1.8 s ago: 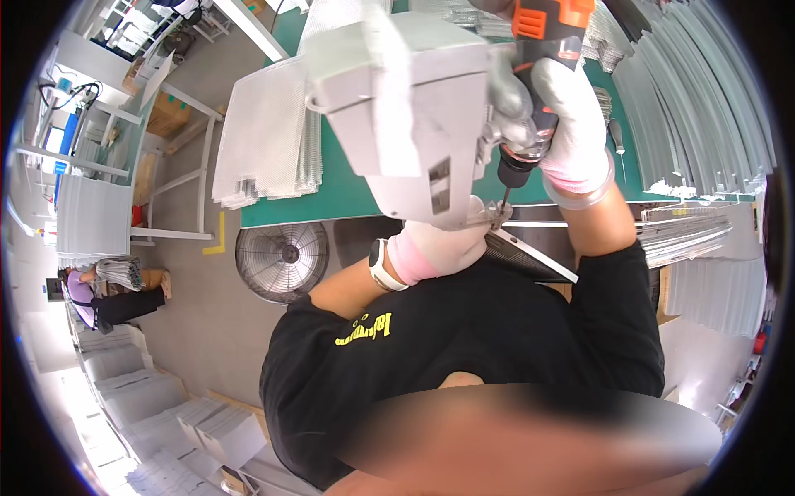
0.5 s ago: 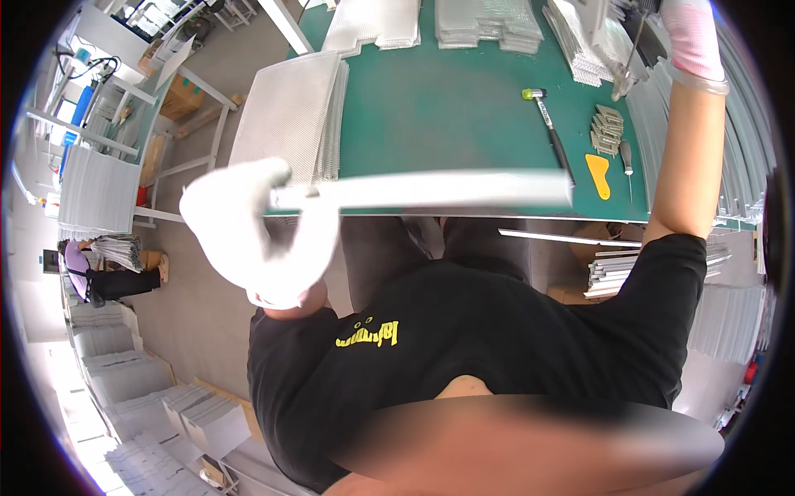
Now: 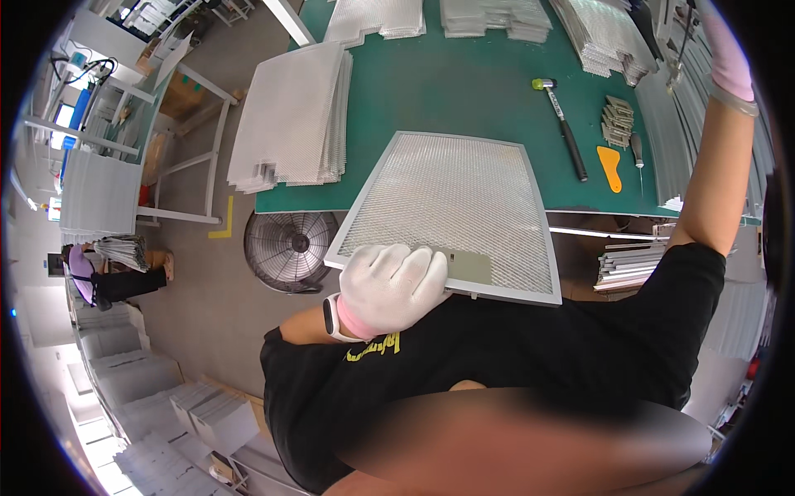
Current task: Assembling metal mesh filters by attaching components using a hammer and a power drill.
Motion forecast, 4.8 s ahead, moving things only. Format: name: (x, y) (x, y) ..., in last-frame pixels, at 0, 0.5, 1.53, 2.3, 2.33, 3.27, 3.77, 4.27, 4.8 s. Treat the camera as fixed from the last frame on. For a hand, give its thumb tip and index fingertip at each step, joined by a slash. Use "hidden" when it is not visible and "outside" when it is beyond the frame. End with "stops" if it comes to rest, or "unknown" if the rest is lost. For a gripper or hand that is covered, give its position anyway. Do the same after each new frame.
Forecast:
framed metal mesh filter: (447, 211) (455, 205) (483, 171) (486, 170) (484, 169) (703, 112) hidden hidden hidden
yellow plastic scraper: (610, 166) (610, 166) (490, 115) (472, 138) (474, 147) (609, 157) stops
notched metal mesh sheet: (286, 115) (286, 115) (286, 115) (286, 115) (286, 115) (286, 115) (287, 111) (275, 105) (420, 111)
left hand: (444, 281)/(436, 258) (443, 275)/(439, 255) (493, 240)/(495, 231) (491, 239)/(498, 228) (490, 239)/(498, 227) (346, 158)/(327, 126) (314, 162)/(273, 152) (258, 140)/(247, 148) (455, 197)/(414, 177)

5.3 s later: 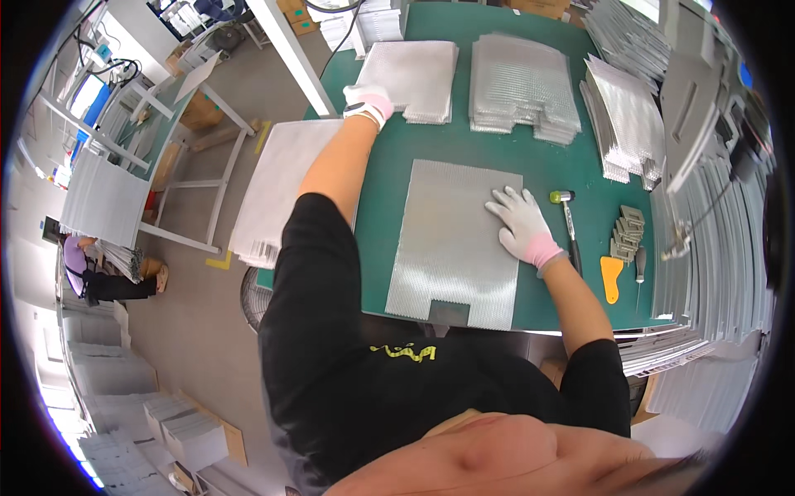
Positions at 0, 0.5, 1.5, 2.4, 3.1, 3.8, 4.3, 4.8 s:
notched metal mesh sheet: (410, 77) (425, 78) (401, 66) (465, 229) (464, 233) (462, 234) (465, 221) (467, 222)
left hand: (390, 104)/(376, 101) (389, 100)/(374, 97) (332, 88)/(331, 73) (421, 283)/(405, 251) (419, 282)/(406, 251) (417, 282)/(413, 247) (419, 274)/(403, 232) (407, 284)/(387, 242)
right hand: (506, 231)/(491, 203) (511, 235)/(498, 208) (504, 227)/(490, 201) (507, 283)/(536, 244) (500, 284)/(520, 251) (525, 244)/(535, 221) (538, 102)/(554, 100) (546, 86)/(569, 79)

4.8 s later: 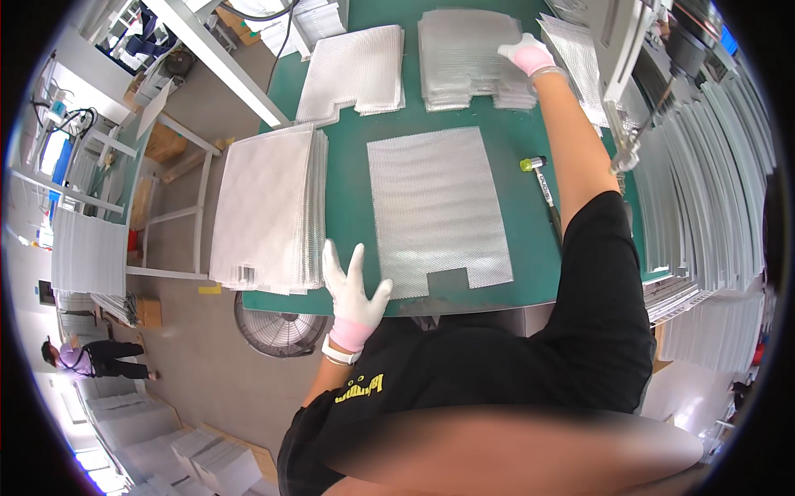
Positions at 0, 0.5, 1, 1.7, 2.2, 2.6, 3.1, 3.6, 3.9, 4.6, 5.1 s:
notched coarse metal mesh sheet: (472, 52) (482, 12) (418, 177) (437, 211) stops
left hand: (388, 282)/(359, 245) (391, 285)/(364, 249) (371, 238)/(370, 203) (403, 251)/(375, 220) (403, 251)/(379, 222) (403, 252)/(378, 223) (406, 244)/(395, 215) (337, 108)/(314, 100) (329, 104)/(309, 96) (310, 96)/(294, 93) (327, 94)/(315, 95)
right hand: (498, 53)/(522, 41) (517, 20)/(562, 7) (484, 231)/(540, 176) (499, 233)/(514, 193) (492, 233)/(499, 206) (491, 232)/(498, 208) (507, 228)/(509, 200) (512, 233)/(517, 206) (510, 235)/(515, 209) (505, 229)/(513, 208) unknown

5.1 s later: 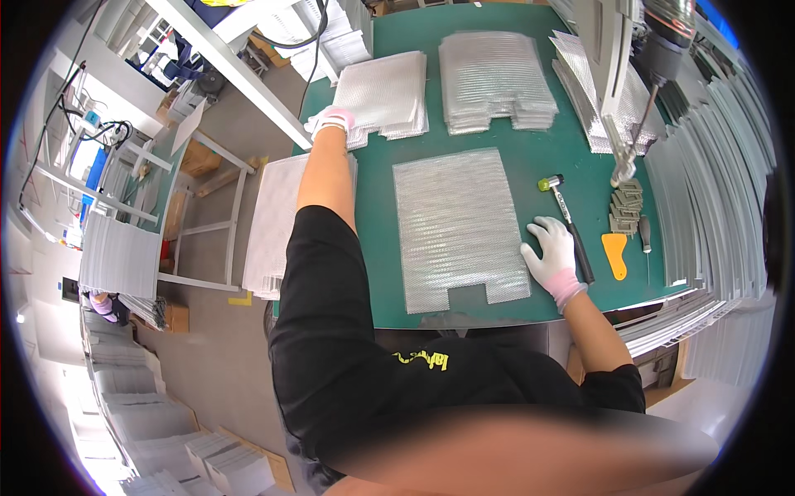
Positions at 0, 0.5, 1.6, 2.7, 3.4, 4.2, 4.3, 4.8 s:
notched metal mesh sheet: (380, 93) (374, 95) (367, 93) (364, 94) (354, 77) (375, 87) (387, 88) (368, 90)
left hand: (346, 119)/(335, 119) (345, 139)/(336, 136) (331, 105)/(310, 98) (343, 125)/(310, 112) (312, 95)/(300, 92) (304, 112)/(304, 100) (318, 108)/(318, 96) (336, 111)/(319, 107)

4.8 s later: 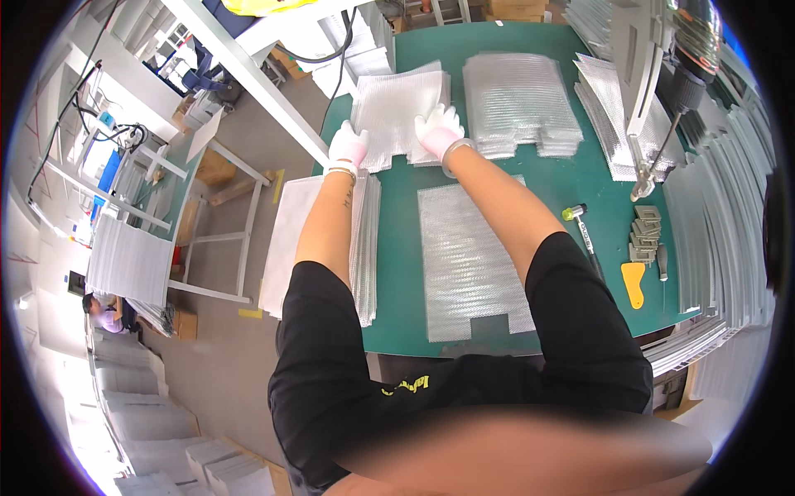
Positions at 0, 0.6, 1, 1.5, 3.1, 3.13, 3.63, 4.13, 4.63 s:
notched metal mesh sheet: (397, 112) (435, 141) (475, 248) (477, 254) (479, 269) (479, 269) hidden hidden hidden
notched metal mesh sheet: (291, 238) (291, 238) (291, 238) (291, 238) (465, 219) (469, 234) (481, 254) stops
left hand: (364, 131)/(347, 126) (379, 200)/(343, 158) (453, 313)/(434, 281) (453, 308)/(439, 280) (437, 309)/(420, 277) (435, 308)/(416, 277) (453, 306)/(425, 276) (456, 307)/(431, 277) (452, 309)/(445, 275)
right hand: (420, 118)/(444, 105) (508, 170)/(522, 124) (539, 290)/(550, 254) (528, 292)/(539, 262) (536, 301)/(560, 257) (542, 297)/(564, 251) (543, 289)/(566, 242) (534, 288)/(547, 256) (625, 217)/(636, 200)

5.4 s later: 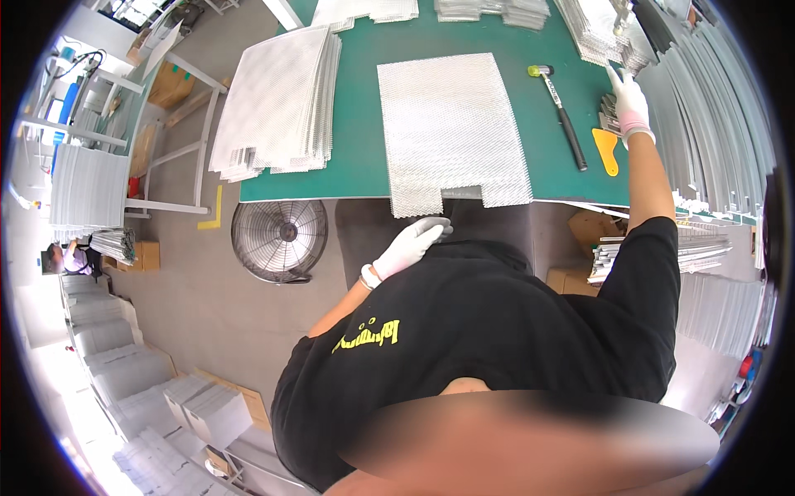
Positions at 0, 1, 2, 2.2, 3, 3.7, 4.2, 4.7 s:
notched metal mesh sheet: (450, 128) (451, 129) (450, 130) (451, 130) (449, 132) (449, 132) (455, 134) (456, 145)
grey-green filter latch: (616, 89) (500, 231) (473, 229) (471, 217) (464, 215) (463, 214) (491, 217) (501, 223)
left hand: (438, 227)/(447, 223) (394, 204)/(397, 201) (429, 215)/(437, 214) (435, 203)/(444, 204) (455, 212)/(459, 219) (442, 232)/(455, 222) (488, 183)/(499, 150) (497, 192)/(502, 160)
right hand: (622, 88)/(610, 62) (520, 222)/(500, 201) (479, 230)/(471, 223) (476, 218)/(468, 212) (481, 205)/(475, 208) (482, 211)/(467, 214) (501, 210)/(480, 217) (509, 213)/(494, 220)

